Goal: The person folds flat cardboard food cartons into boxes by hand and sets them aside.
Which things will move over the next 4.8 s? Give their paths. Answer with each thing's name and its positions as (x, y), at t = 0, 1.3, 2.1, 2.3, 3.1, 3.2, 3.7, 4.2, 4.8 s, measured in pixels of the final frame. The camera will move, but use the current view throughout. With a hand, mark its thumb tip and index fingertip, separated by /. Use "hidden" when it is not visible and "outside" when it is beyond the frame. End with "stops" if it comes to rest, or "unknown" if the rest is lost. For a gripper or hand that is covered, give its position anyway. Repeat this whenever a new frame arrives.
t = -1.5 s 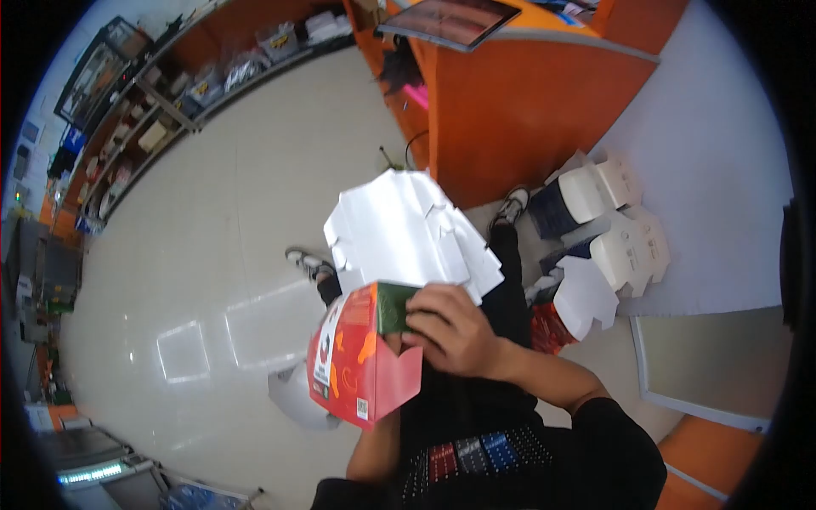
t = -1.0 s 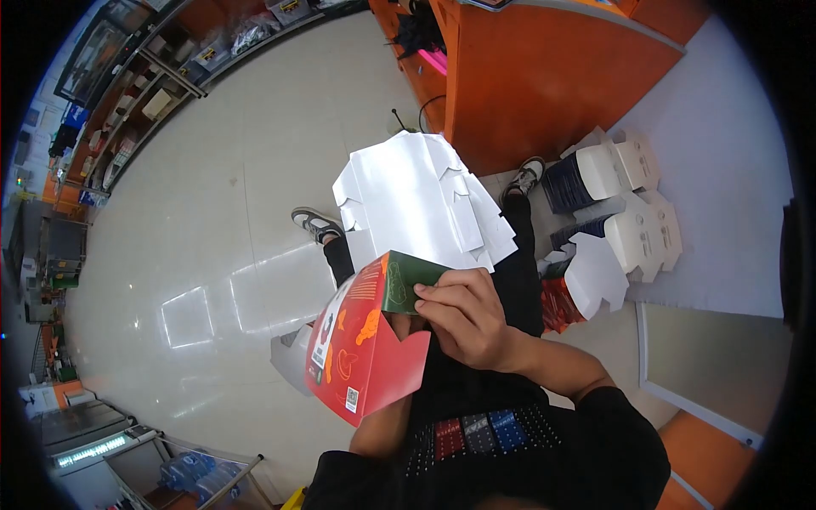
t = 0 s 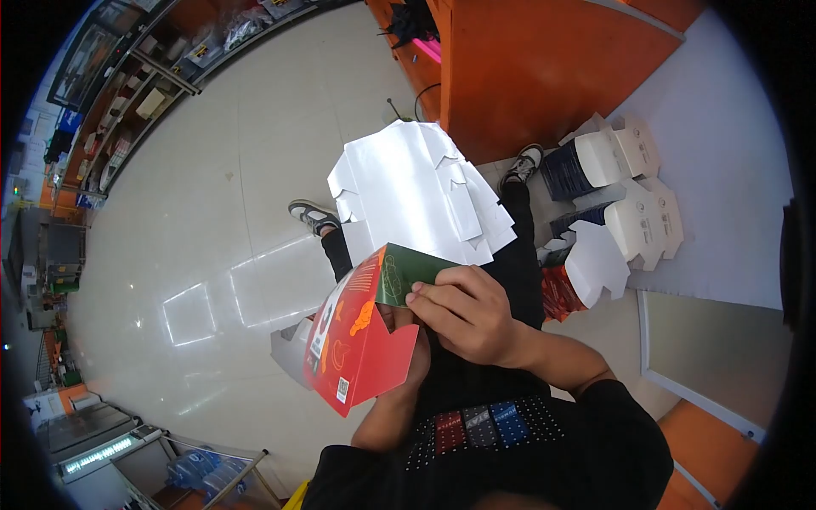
red and green cardboard food carton: (370, 325) (433, 234) (472, 246) (466, 248) (463, 267) (465, 265) (462, 258) (467, 264) (509, 262)
left hand: (401, 298)/(403, 277) (391, 274)/(338, 244) (424, 309)/(420, 286) (428, 310)/(426, 303) (436, 299)/(434, 284) (448, 304)/(438, 279) (447, 285)/(439, 249) (441, 286)/(435, 251) (478, 287)/(468, 252)
right hand: (431, 311)/(416, 297) (506, 245)/(497, 226) (458, 242)/(456, 232) (461, 242)/(462, 234) (463, 282)/(461, 263) (463, 282)/(459, 264) (495, 259)/(490, 234) (483, 277)/(480, 257) (491, 297)/(505, 272)

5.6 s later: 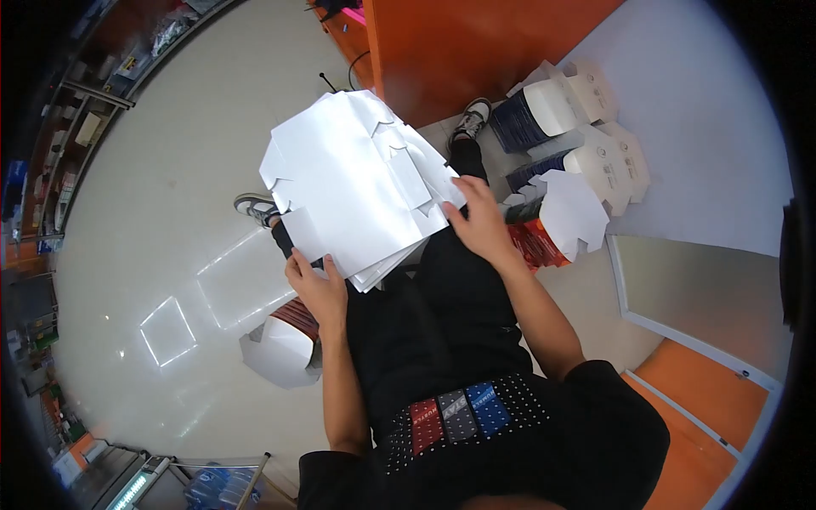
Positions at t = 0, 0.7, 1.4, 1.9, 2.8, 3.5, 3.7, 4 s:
red and green cardboard food carton: (354, 185) (347, 185) (352, 190) (352, 189) (355, 182) (321, 209) (335, 180) (324, 187)
left hand: (326, 258)/(293, 251) (320, 254)/(298, 243) (362, 229)/(333, 206) (369, 239)/(336, 224) (369, 202)/(370, 196) (263, 243)/(260, 198) (314, 230)/(314, 216) (309, 241)/(311, 225)
right hand: (449, 206)/(458, 182) (405, 208)/(402, 179) (377, 218)/(385, 177) (369, 224)/(384, 180) (433, 268)/(451, 225) (413, 274)/(386, 284) (396, 244)/(375, 229) (396, 268)/(371, 253)

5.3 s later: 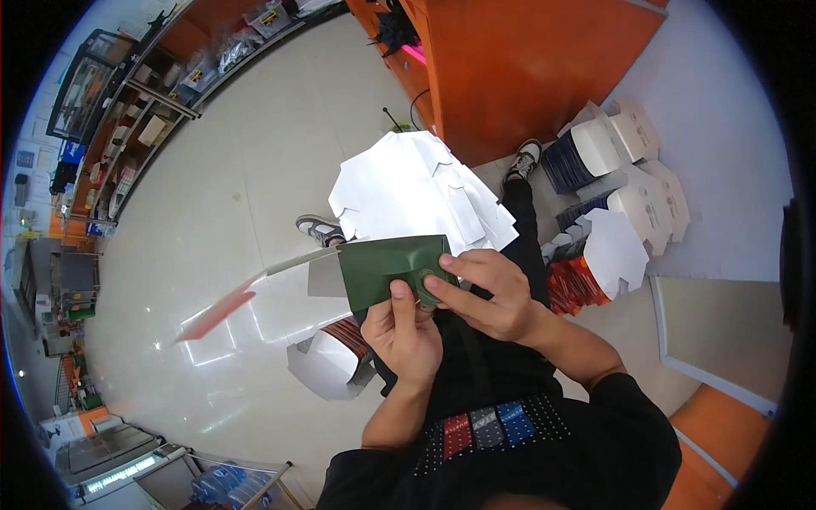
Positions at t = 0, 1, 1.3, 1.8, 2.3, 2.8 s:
red and green cardboard food carton: (376, 270) (331, 282) (340, 275) (348, 258) (364, 287) (365, 309)
left hand: (389, 291)/(402, 264) (454, 291)/(449, 278) (414, 289)/(412, 272) (430, 283)/(432, 273) (431, 280)/(433, 271) (410, 288)/(412, 272)
right hand: (446, 301)/(428, 284) (386, 295)/(373, 270) (397, 306)/(387, 292) (408, 284)/(395, 266) (419, 289)/(418, 285) (428, 301)/(421, 291)

